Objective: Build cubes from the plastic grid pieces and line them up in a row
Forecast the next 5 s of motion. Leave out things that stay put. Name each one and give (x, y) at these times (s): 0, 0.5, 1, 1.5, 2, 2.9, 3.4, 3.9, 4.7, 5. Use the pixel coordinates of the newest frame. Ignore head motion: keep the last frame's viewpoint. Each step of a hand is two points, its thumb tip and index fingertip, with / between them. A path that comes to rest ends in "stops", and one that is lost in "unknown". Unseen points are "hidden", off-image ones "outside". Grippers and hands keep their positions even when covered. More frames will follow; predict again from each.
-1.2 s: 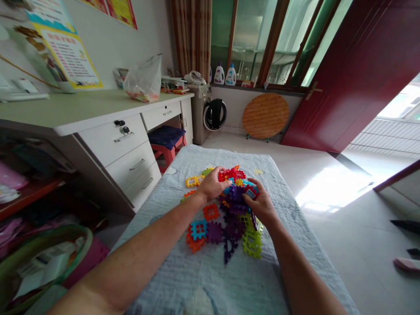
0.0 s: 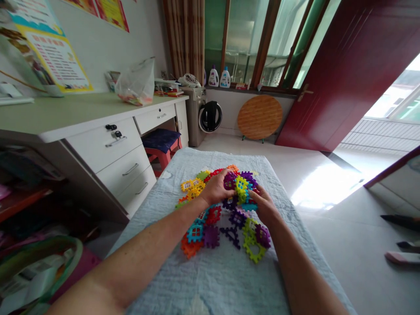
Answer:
pile of colorful plastic grid pieces: (224, 208) (222, 209) (222, 211) (220, 213) (218, 214) (219, 210) (215, 213) (216, 213) (209, 220) (212, 216)
left hand: (237, 192)/(235, 174) (226, 172)/(227, 165) (232, 184)/(230, 166) (237, 176)/(234, 167) (193, 175)/(195, 172) (195, 172)/(195, 171) (199, 169)/(204, 171) (189, 173)/(193, 175) (191, 174)/(198, 176) (193, 175)/(198, 177)
right hand: (248, 190)/(245, 183) (246, 191)/(247, 196) (242, 200)/(246, 185) (239, 204)/(238, 186) (245, 181)/(247, 178) (230, 180)/(229, 175) (211, 198)/(209, 193) (211, 177)/(217, 171) (202, 197)/(196, 194) (214, 174)/(215, 171)

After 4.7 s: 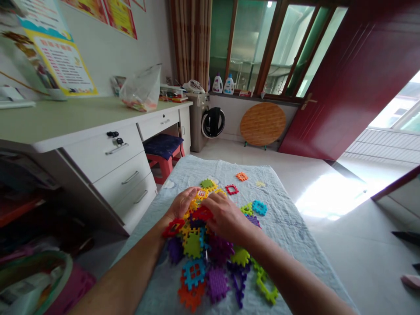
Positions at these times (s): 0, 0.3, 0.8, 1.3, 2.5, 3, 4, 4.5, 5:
left hand: (196, 189)/(203, 190) (198, 189)/(203, 190) (200, 192)/(203, 191) (207, 188)/(209, 182) (218, 196)/(223, 187) (223, 241)/(224, 214) (209, 254)/(218, 230) (220, 265)/(223, 263) (191, 228)/(191, 224)
right hand: (209, 218)/(203, 214) (221, 189)/(221, 185) (230, 196)/(232, 182) unknown

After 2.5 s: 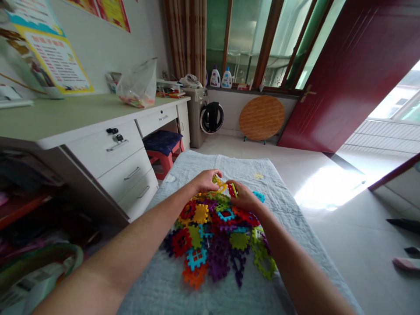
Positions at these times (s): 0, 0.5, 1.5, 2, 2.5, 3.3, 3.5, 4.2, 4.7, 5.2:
left hand: (217, 188)/(223, 179) (223, 227)/(224, 203) (210, 238)/(218, 218) (221, 248)/(223, 246) (192, 216)/(193, 213) (196, 218)/(192, 200) (197, 217)/(193, 200) (196, 217)/(196, 201) (198, 219)/(200, 203) (216, 194)/(207, 181)
right hand: (234, 199)/(225, 185) (238, 225)/(232, 205) (246, 207)/(243, 201) (251, 212)/(245, 199) (244, 213)/(242, 199) (256, 200)/(256, 195) (253, 201)/(252, 196) (229, 234)/(223, 219) (221, 236)/(211, 226) (243, 215)/(236, 209)

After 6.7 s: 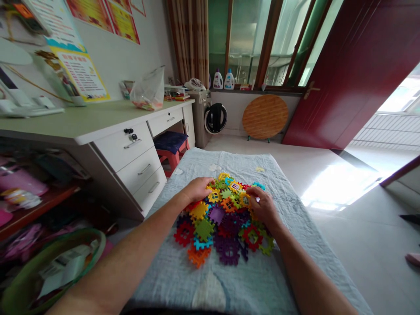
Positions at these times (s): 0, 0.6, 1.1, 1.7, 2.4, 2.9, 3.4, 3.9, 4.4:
left hand: (211, 191)/(216, 185) (222, 177)/(224, 176) (220, 178)/(223, 176) (226, 182)/(231, 174) (229, 203)/(229, 191) (201, 250)/(203, 204) (199, 215)/(199, 195) (210, 189)/(209, 179) (224, 174)/(222, 174)
right hand: (251, 196)/(245, 194) (243, 204)/(238, 193) (247, 206)/(238, 193) (264, 193)/(258, 186) (244, 204)/(243, 189) (234, 229)/(231, 197) (228, 218)/(222, 210) (225, 267)/(211, 219) (225, 244)/(216, 231)

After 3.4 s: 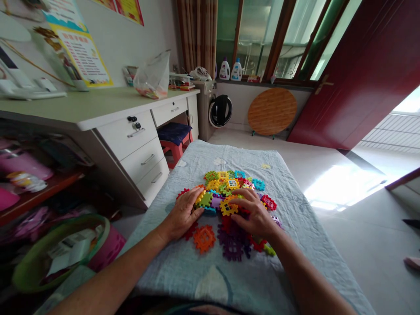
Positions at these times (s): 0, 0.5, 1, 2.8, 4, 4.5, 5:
left hand: (203, 208)/(205, 189) (215, 183)/(214, 173) (230, 169)/(228, 169) (231, 175)/(227, 182) (236, 193)/(244, 190) (201, 188)/(198, 183) (204, 189)/(207, 182)
right hand: (233, 214)/(228, 206) (229, 262)/(216, 213) (230, 239)/(221, 226) (246, 199)/(243, 189) (260, 191)/(253, 184) (261, 188)/(257, 187) (254, 195)/(249, 189)

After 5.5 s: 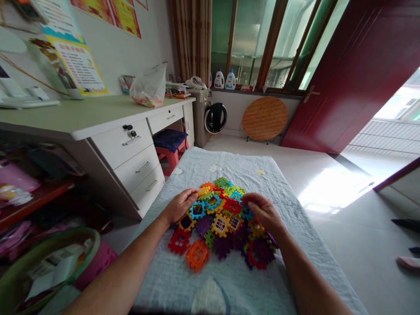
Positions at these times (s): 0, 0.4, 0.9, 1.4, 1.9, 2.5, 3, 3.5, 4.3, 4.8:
red plastic grid piece: (232, 207) (232, 207) (230, 207) (230, 213) (268, 190) (266, 200) hidden hidden (273, 194) (272, 200)
red plastic grid piece: hidden hidden hidden hidden (252, 202) (252, 202) (252, 202) (261, 199) (269, 201) (272, 202)
right hand: (248, 204)/(243, 200) (244, 203)/(239, 194) (234, 210)/(231, 204) (234, 210)/(233, 209) (272, 191)/(270, 191) (267, 204)/(264, 192) (257, 205)/(253, 196) (265, 193)/(262, 191) (275, 200)/(272, 187) (277, 207)/(268, 195)

